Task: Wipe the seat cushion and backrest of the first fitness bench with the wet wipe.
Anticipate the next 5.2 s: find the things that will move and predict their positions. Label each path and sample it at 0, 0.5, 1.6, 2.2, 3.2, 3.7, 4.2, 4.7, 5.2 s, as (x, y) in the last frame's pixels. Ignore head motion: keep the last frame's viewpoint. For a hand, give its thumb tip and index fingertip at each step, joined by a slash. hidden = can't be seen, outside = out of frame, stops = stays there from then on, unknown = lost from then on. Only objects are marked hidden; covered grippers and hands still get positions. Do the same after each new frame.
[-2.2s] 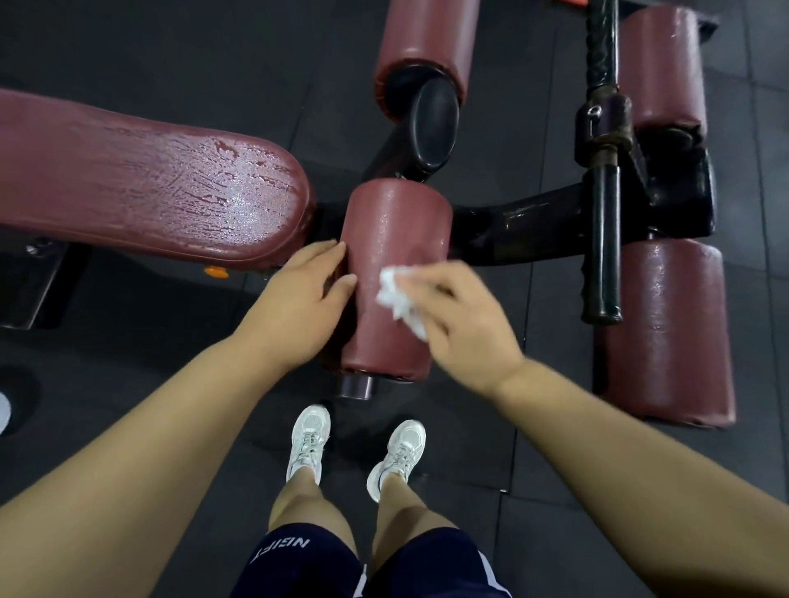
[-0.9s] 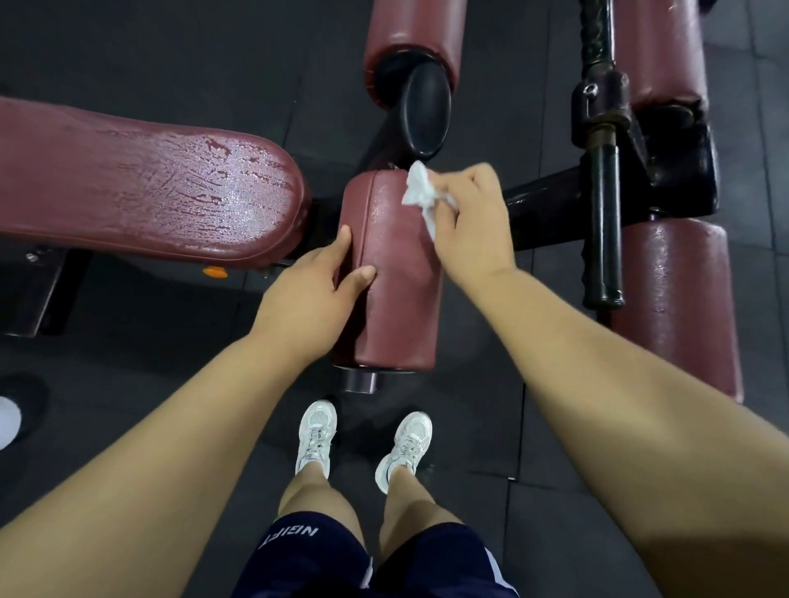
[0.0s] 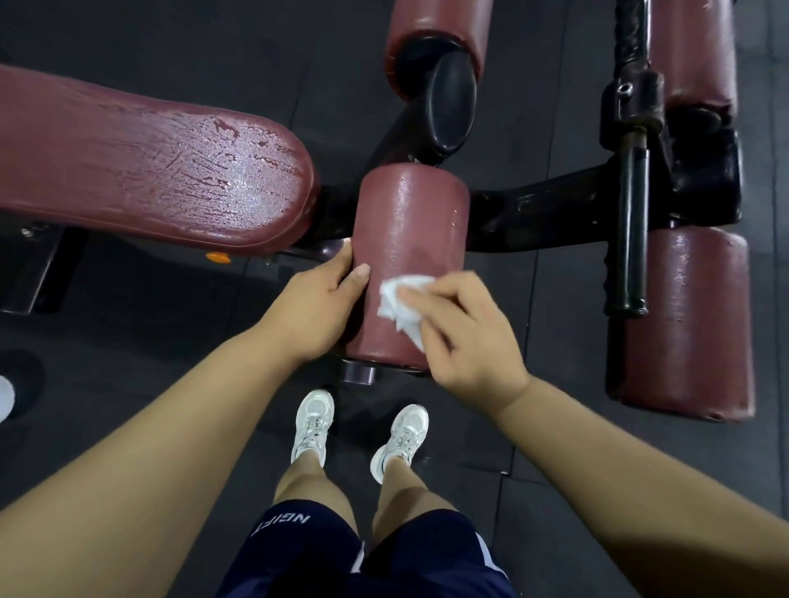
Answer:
white wet wipe: (402, 305) (440, 220) (469, 179) (473, 182) (432, 338) (452, 224) (444, 354) (647, 457) outside
left hand: (369, 263)/(358, 230) (389, 251)/(362, 217) (416, 286)/(374, 203) (420, 300)/(377, 209) (394, 284)/(366, 212) (376, 299)/(358, 229) (375, 311)/(363, 276) (507, 407)/(479, 361) (741, 490)/(693, 436)
right hand: (432, 301)/(404, 279) (464, 222)/(440, 211) (479, 183)/(466, 178) (482, 190)/(471, 185) (454, 337)/(441, 327) (473, 233)/(461, 238) (451, 348)/(457, 359) (654, 455)/(648, 454) outside

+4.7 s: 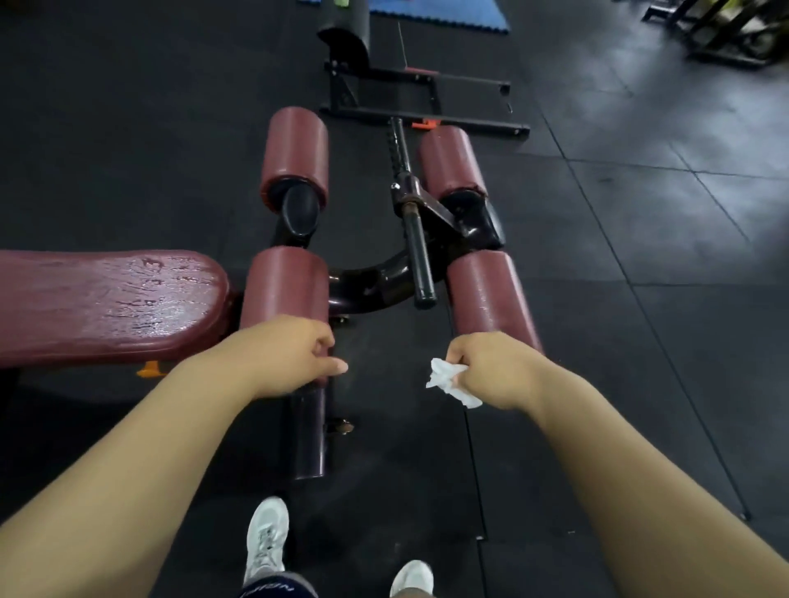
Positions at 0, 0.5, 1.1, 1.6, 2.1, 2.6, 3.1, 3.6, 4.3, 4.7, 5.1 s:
white wet wipe: (450, 381) (601, 381) (525, 266) (519, 315) (505, 268) (508, 258) (507, 261) (517, 308) (502, 262) (519, 326) (508, 307)
left hand: (344, 365)/(330, 348) (514, 387)/(491, 369) (510, 307)/(470, 271) (481, 303)/(466, 281) (505, 308)/(476, 295) (487, 318)/(463, 303) (496, 320)/(474, 296) (486, 320)/(460, 303) (470, 320)/(454, 305) (479, 313)/(457, 301) (490, 304)/(468, 288)
right hand: (451, 377)/(452, 379) (610, 380)/(606, 380) (536, 265)/(524, 254) (531, 314)/(512, 308) (515, 267)/(503, 260) (516, 254)/(507, 259) (511, 257)/(509, 266) (531, 304)/(520, 303) (513, 261)/(505, 254) (529, 310)/(516, 316) (525, 302)/(511, 303)

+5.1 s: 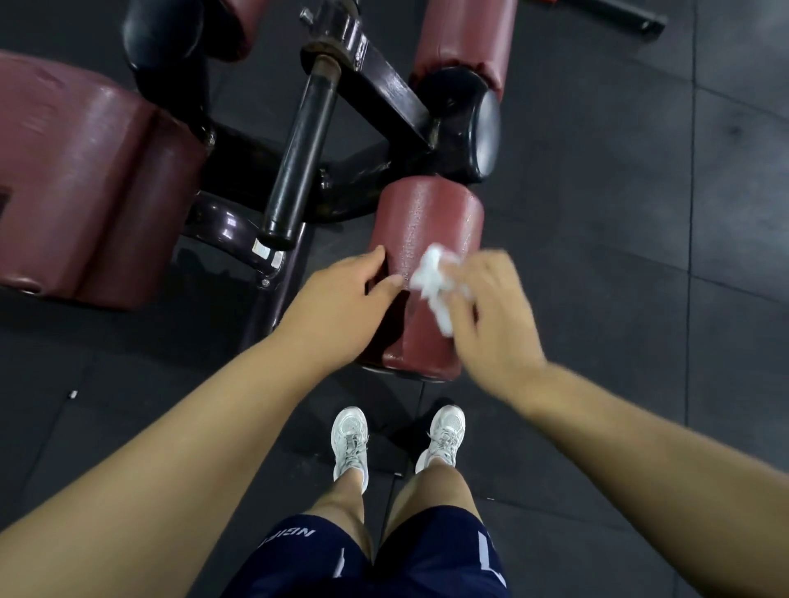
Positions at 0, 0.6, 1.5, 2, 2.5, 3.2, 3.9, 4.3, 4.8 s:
white wet wipe: (434, 281) (418, 312) (483, 200) (445, 277) (441, 353) (453, 335) (444, 279) (459, 248) (522, 339)
left hand: (397, 270)/(385, 233) (397, 258)/(387, 223) (402, 262)/(378, 235) (419, 273)/(388, 226) (418, 270)/(388, 234) (415, 284)/(380, 229) (413, 285)/(374, 238) (397, 278)/(383, 245) (433, 326)/(406, 311)
right hand: (461, 283)/(443, 276) (445, 309)/(428, 296) (491, 201)/(479, 202) (465, 282)/(457, 276) (462, 352)/(453, 337) (471, 339)/(465, 329) (472, 291)/(459, 274) (484, 265)/(467, 252) (535, 333)/(516, 331)

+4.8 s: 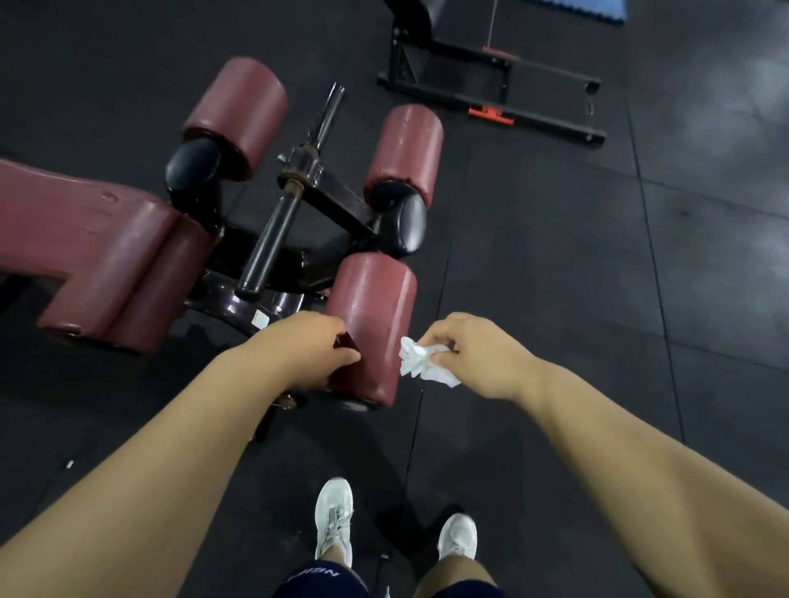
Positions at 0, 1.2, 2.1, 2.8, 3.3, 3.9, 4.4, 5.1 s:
white wet wipe: (424, 361) (547, 129) (436, 89) (385, 155) (401, 154) (416, 122) (405, 161) (393, 163)
left hand: (358, 352)/(343, 345) (480, 166)/(450, 169) (427, 150)/(392, 170) (416, 168)/(404, 185) (432, 149)/(425, 167) (436, 145)/(430, 168) (431, 139)/(432, 166) (426, 140)/(426, 169)
right hand: (433, 356)/(419, 356) (560, 116)/(543, 122) (433, 73)/(427, 86) (375, 144)/(376, 161) (395, 152)/(394, 148) (412, 115)/(415, 126) (408, 150)/(398, 169) (388, 158)/(384, 161)

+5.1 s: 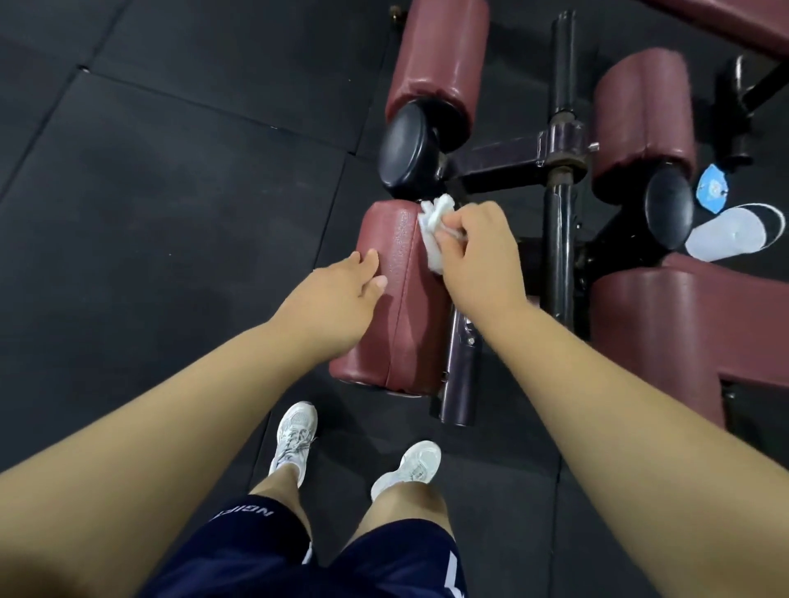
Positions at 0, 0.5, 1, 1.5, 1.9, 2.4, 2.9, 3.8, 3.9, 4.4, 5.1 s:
white wet wipe: (435, 228) (440, 222) (416, 279) (399, 355) (424, 267) (444, 241) (448, 228) (403, 361) (400, 340) (409, 360) (420, 344)
left hand: (384, 274)/(377, 242) (375, 273)/(371, 258) (360, 279)/(352, 256) (364, 268)/(352, 249) (384, 268)/(361, 244) (392, 264)/(377, 243) (379, 271)/(368, 280) (384, 280)/(358, 241) (374, 279)/(356, 244) (377, 297)/(355, 248) (383, 319)/(360, 256)
right hand: (447, 225)/(449, 231) (453, 221)/(455, 229) (432, 293)/(429, 293) (415, 360)/(406, 344) (437, 279)/(435, 284) (454, 246)/(453, 253) (463, 234)/(460, 239) (421, 366)/(415, 358) (418, 339)/(415, 332) (425, 367)/(421, 358) (436, 353)/(431, 344)

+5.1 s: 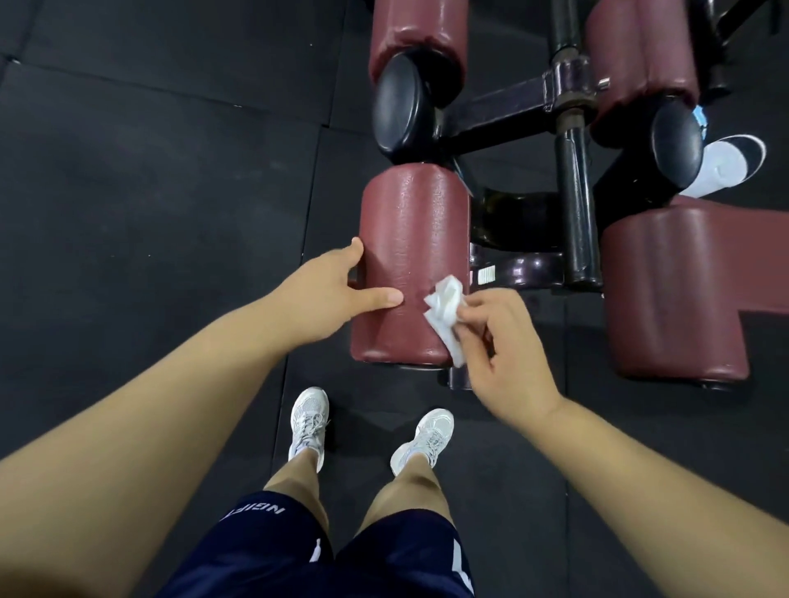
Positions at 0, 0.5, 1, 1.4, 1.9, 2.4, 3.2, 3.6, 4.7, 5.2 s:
white wet wipe: (445, 314) (468, 247) (535, 396) (701, 430) outside (708, 216) (719, 228) (716, 299) (720, 349) (715, 342)
left hand: (403, 293)/(366, 230) (412, 290)/(384, 212) (454, 344)/(433, 314) (604, 420)/(575, 376) (693, 310)/(666, 270) (686, 265)/(663, 251) (701, 307)/(669, 280) (712, 308)/(669, 275) (688, 306)/(649, 269) (678, 295)/(631, 266)
right hand: (462, 322)/(458, 313) (476, 246)/(469, 243) (549, 383)/(530, 377) (724, 421)/(690, 402) outside (737, 209)/(711, 199) (737, 224)/(720, 212) (735, 295)/(719, 280) (735, 346)/(725, 328) (731, 335)/(727, 322)

